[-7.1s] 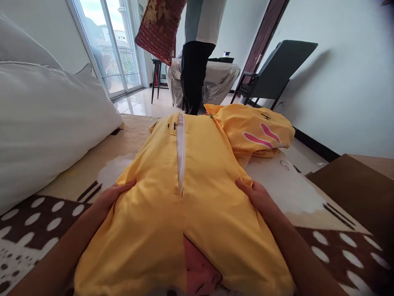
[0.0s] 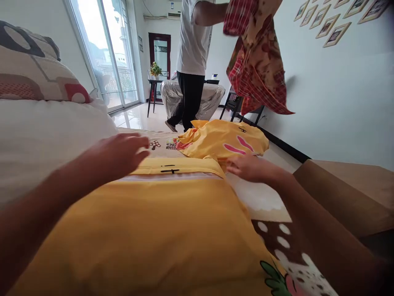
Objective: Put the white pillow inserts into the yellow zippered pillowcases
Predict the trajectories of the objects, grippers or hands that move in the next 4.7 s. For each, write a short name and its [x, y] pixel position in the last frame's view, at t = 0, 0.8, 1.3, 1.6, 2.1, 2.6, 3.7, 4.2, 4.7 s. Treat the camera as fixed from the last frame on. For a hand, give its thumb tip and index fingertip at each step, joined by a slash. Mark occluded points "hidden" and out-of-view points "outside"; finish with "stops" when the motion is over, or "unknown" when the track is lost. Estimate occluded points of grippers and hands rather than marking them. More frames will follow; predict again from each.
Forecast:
yellow zippered pillowcase: [160, 226] [162, 180] [163, 188] [168, 197] [175, 194] [177, 188] [181, 187] [177, 186] [174, 191]
white pillow insert: [163, 177] [163, 177] [137, 190] [134, 192] [118, 185] [143, 187] hidden hidden [132, 190]
left hand: [141, 149]/[140, 150] [208, 179]/[207, 181] [215, 196]/[220, 183] [214, 193]/[214, 182] [217, 186]/[215, 185] [217, 186]/[221, 180] unknown

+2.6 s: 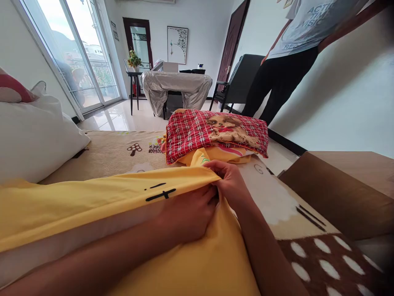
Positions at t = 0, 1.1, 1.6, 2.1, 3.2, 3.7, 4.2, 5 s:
yellow zippered pillowcase: [142, 238] [145, 244] [138, 242] [137, 246] [134, 251] [134, 250] [138, 249] [137, 249]
white pillow insert: [92, 234] hidden hidden [78, 238] hidden hidden [76, 242] [75, 240]
right hand: [204, 179]/[201, 171] [218, 175]/[209, 170] [209, 176]/[206, 169] [214, 174]/[208, 166] [214, 178]/[206, 172] [210, 175]/[207, 166] [211, 178]/[203, 171] [210, 177]/[202, 172]

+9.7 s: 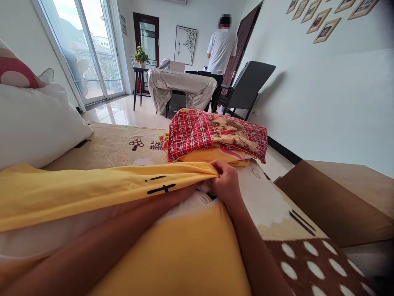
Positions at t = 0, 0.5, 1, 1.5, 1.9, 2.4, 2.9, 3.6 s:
yellow zippered pillowcase: [142, 238] [140, 241] [138, 241] [143, 243] [116, 274] [97, 267] outside hidden
white pillow insert: hidden hidden hidden [63, 237] [10, 257] [7, 271] outside hidden
right hand: [209, 175]/[205, 171] [201, 178]/[194, 176] [202, 181]/[197, 172] [218, 159]/[208, 168] [222, 154]/[213, 148] [237, 110]/[230, 103] unknown

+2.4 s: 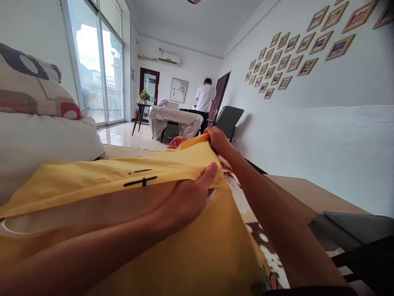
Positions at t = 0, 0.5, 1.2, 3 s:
yellow zippered pillowcase: [132, 222] [98, 171] [112, 190] [113, 181]
white pillow insert: [92, 214] [96, 225] [104, 251] [132, 221]
right hand: [207, 140]/[203, 137] [217, 94]/[211, 94] [212, 123]/[215, 127] [214, 141]/[212, 138]

